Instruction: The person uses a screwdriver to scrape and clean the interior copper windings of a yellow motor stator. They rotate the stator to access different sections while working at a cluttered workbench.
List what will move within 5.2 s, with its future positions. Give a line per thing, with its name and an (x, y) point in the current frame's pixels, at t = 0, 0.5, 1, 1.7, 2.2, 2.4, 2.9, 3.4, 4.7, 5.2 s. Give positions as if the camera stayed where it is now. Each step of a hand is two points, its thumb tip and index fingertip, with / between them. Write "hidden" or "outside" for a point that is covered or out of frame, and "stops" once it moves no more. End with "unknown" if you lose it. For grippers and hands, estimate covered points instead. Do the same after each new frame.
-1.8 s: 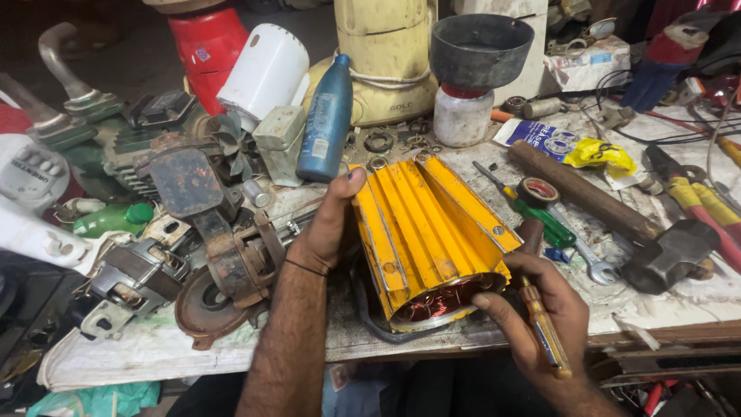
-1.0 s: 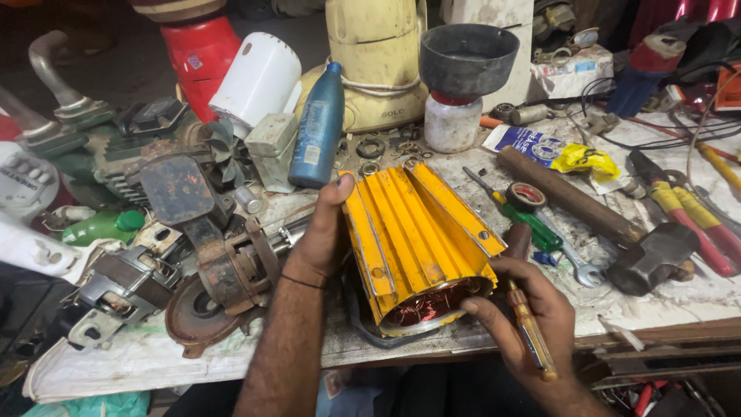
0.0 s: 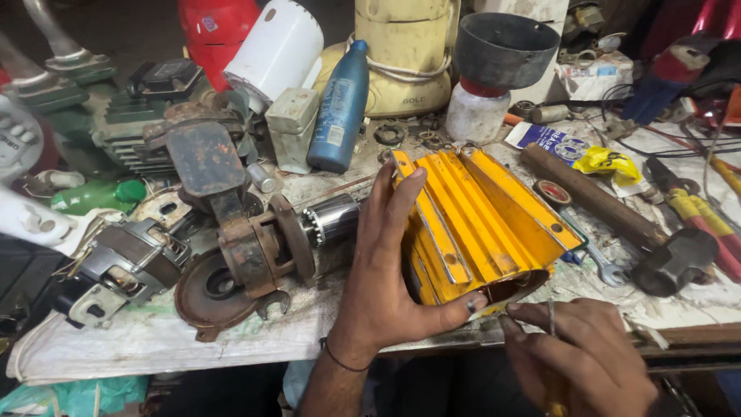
amber-handled tester screwdriver: (555, 371) (575, 356) (523, 352) (554, 288) (553, 288) (548, 287) (544, 283) (529, 285) (532, 365) (532, 365)
left hand: (473, 300)/(412, 179) (476, 323)/(417, 165) (474, 311)/(419, 164) (474, 309)/(419, 165) (470, 326)/(417, 168) (469, 322)/(416, 167) (467, 320)/(416, 168) (465, 316)/(413, 166) (455, 321)/(400, 170) (455, 321)/(400, 172)
right hand: (510, 333)/(539, 336) (545, 304)/(554, 294) (502, 330)/(512, 298) (502, 287)/(557, 247) (508, 290)/(560, 240) (506, 292)/(555, 232) (507, 289)/(550, 232) (498, 284)/(541, 231) (488, 322)/(507, 310) (485, 323)/(505, 310)

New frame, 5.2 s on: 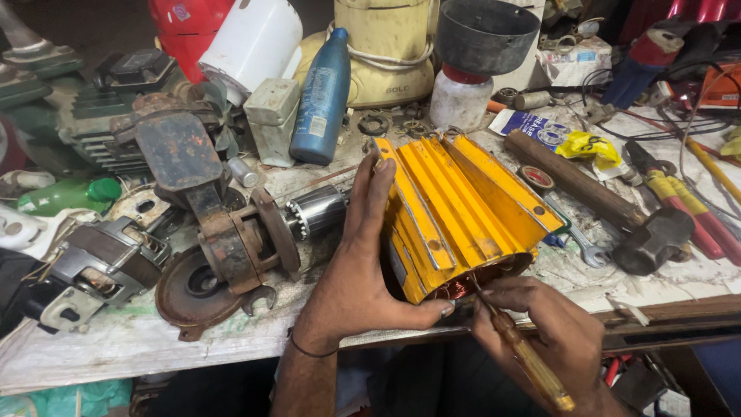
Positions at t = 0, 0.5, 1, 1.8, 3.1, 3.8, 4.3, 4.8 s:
yellow finned motor stator: (456, 218) (453, 219) (454, 220) (438, 223) (412, 215) (405, 217) stops
amber-handled tester screwdriver: (520, 347) (517, 345) (510, 340) (513, 344) (520, 288) (489, 301) (490, 303) (502, 319)
left hand: (443, 309)/(384, 161) (439, 309)/(382, 159) (441, 309)/(384, 159) (391, 225)/(362, 137) (338, 216)/(349, 210) (373, 237)/(373, 212) (354, 226)/(366, 206) (364, 229)/(378, 203)
right hand: (473, 309)/(493, 295) (472, 302)/(491, 294) (476, 314)/(487, 292) (469, 311)/(487, 298) (483, 246)/(478, 234) (435, 289)/(464, 251) (436, 294)/(465, 253) (441, 293)/(473, 256)

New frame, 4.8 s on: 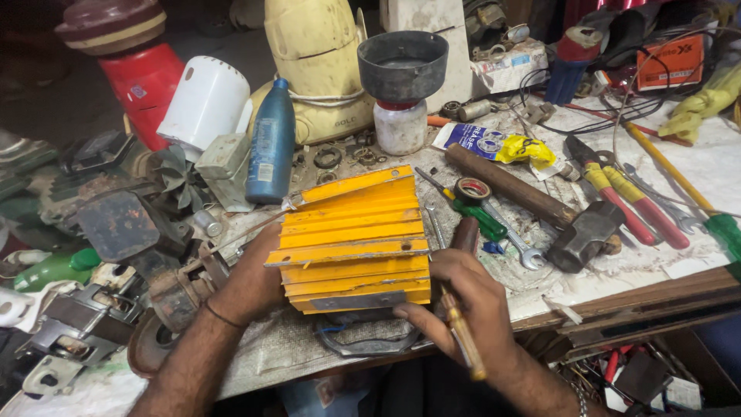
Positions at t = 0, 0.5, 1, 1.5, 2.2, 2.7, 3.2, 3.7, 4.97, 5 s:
yellow finned motor stator: (355, 246) (326, 269) (301, 299) (309, 300) (311, 297) (326, 285) (344, 255) (384, 235) (387, 206) (386, 206)
amber-handled tester screwdriver: (459, 330) (495, 343) (463, 319) (465, 311) (425, 317) (490, 329) (450, 333) (471, 178) (468, 312) (466, 311)
left hand: (323, 259)/(336, 232) (288, 278)/(298, 246) (284, 282)/(293, 250) (283, 285)/(291, 252) (281, 286)/(288, 251) (283, 282)/(287, 246) (310, 244)/(308, 206) (348, 274)/(324, 266) (363, 205)/(347, 174) (363, 206)/(347, 174)
right hand: (399, 311)/(425, 272) (444, 315)/(433, 290) (420, 314)/(416, 303) (426, 325)/(418, 306) (402, 317)/(399, 298) (466, 310)/(453, 299) (397, 325)/(425, 309) (432, 182)/(441, 174) (433, 304)/(439, 277) (430, 301)/(436, 274)

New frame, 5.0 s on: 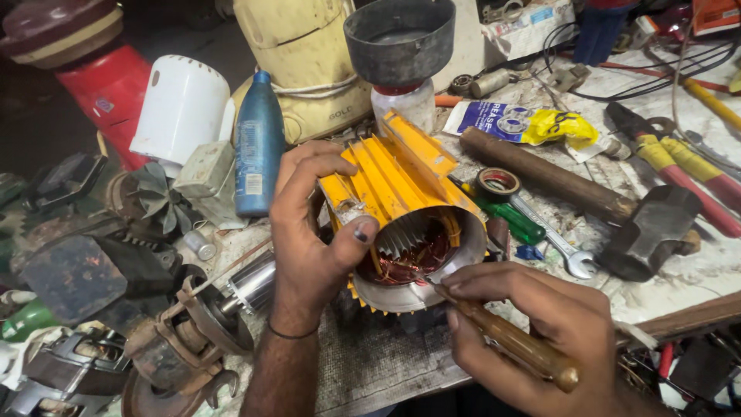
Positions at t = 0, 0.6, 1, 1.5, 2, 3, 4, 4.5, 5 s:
yellow finned motor stator: (397, 214) (415, 224) (410, 221) (402, 221) (412, 221) (425, 216) (422, 217) (430, 215) (435, 216)
amber-handled tester screwdriver: (505, 336) (514, 348) (491, 349) (470, 345) (482, 346) (495, 337) (499, 332) (502, 327) (501, 325)
left hand: (369, 221)/(348, 179) (412, 258)/(364, 188) (390, 250)/(356, 180) (374, 248)/(349, 177) (389, 250)/(357, 178) (422, 255)/(372, 183) (419, 245)/(373, 184) (424, 244)/(374, 182) (431, 250)/(380, 186)
right hand: (459, 323)/(464, 292) (458, 317)/(471, 296) (443, 324)/(455, 299) (434, 327)/(448, 300) (440, 321)/(452, 300) (452, 314)/(464, 295) (458, 314)/(466, 299) (459, 301)/(467, 278) (447, 301)/(457, 284)

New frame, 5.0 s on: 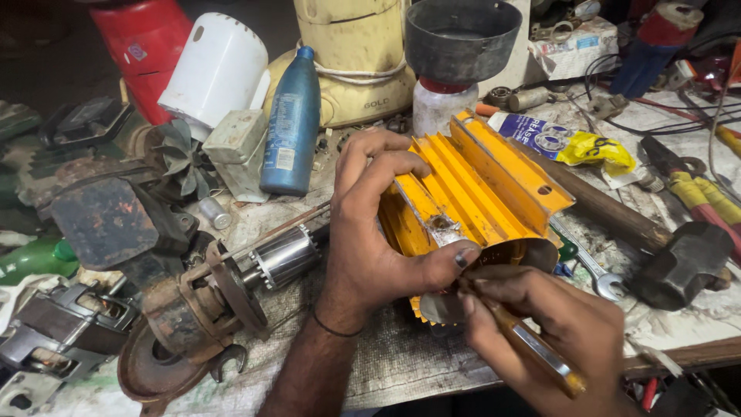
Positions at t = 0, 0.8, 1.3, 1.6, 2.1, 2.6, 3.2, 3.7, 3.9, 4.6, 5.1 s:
yellow finned motor stator: (472, 218) (475, 219) (467, 230) (427, 245) (401, 247) (424, 250) (411, 248) (381, 248) (373, 251) (365, 254) (373, 253)
amber-handled tester screwdriver: (522, 336) (520, 347) (528, 365) (532, 365) (482, 375) (509, 373) (501, 381) (472, 380) (465, 382) (464, 392) (468, 389)
left hand: (466, 251)/(417, 180) (471, 251)/(420, 181) (475, 287)/(420, 177) (429, 278)/(381, 188) (435, 329)/(348, 213) (444, 340)/(368, 226) (326, 238)/(315, 191) (297, 201)/(341, 191) (287, 196)/(335, 182) (277, 204)/(328, 181) (283, 203)/(332, 186)
right hand: (468, 305)/(480, 290) (473, 309)/(484, 298) (481, 325)/(494, 315) (480, 337)/(488, 319) (438, 353)/(456, 330) (459, 348)/(477, 335) (444, 340)/(461, 328) (424, 343)/(442, 329) (418, 348)/(437, 333) stops

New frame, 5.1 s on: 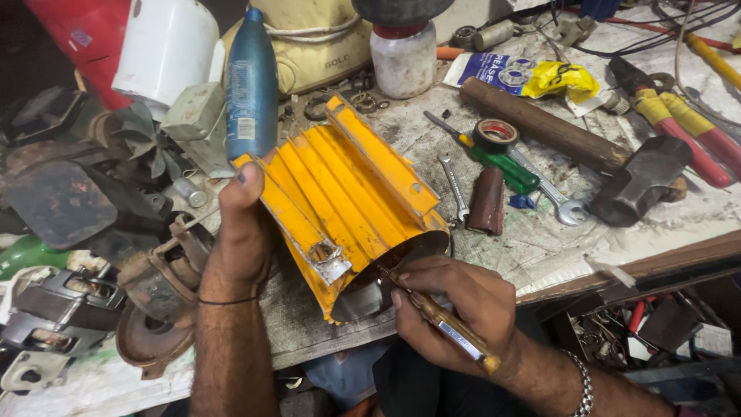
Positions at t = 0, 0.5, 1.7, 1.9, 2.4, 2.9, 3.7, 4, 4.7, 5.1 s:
yellow finned motor stator: (347, 211) (359, 209) (383, 201) (382, 201) (386, 203) (382, 201) (386, 203) (388, 198) stops
amber-handled tester screwdriver: (443, 323) (454, 319) (465, 308) (465, 307) (456, 307) (452, 302) (461, 312) (471, 313) (469, 321) (479, 313)
left hand: (245, 169)/(301, 151) (264, 169)/(320, 158) (286, 166)/(333, 146) (286, 166)/(329, 148) (296, 167)/(337, 162) (289, 166)/(326, 166) (348, 271)/(288, 137) (389, 320)/(292, 145) (388, 299)/(296, 146) (391, 303)/(296, 143)
right hand: (395, 295)/(411, 278) (406, 287)/(419, 275) (418, 285)/(433, 270) (417, 285)/(431, 270) (412, 282)/(428, 265) (401, 284)/(410, 269) (415, 277)/(426, 265) (421, 278)/(435, 266) (430, 288)/(433, 282) (426, 275)/(434, 265)

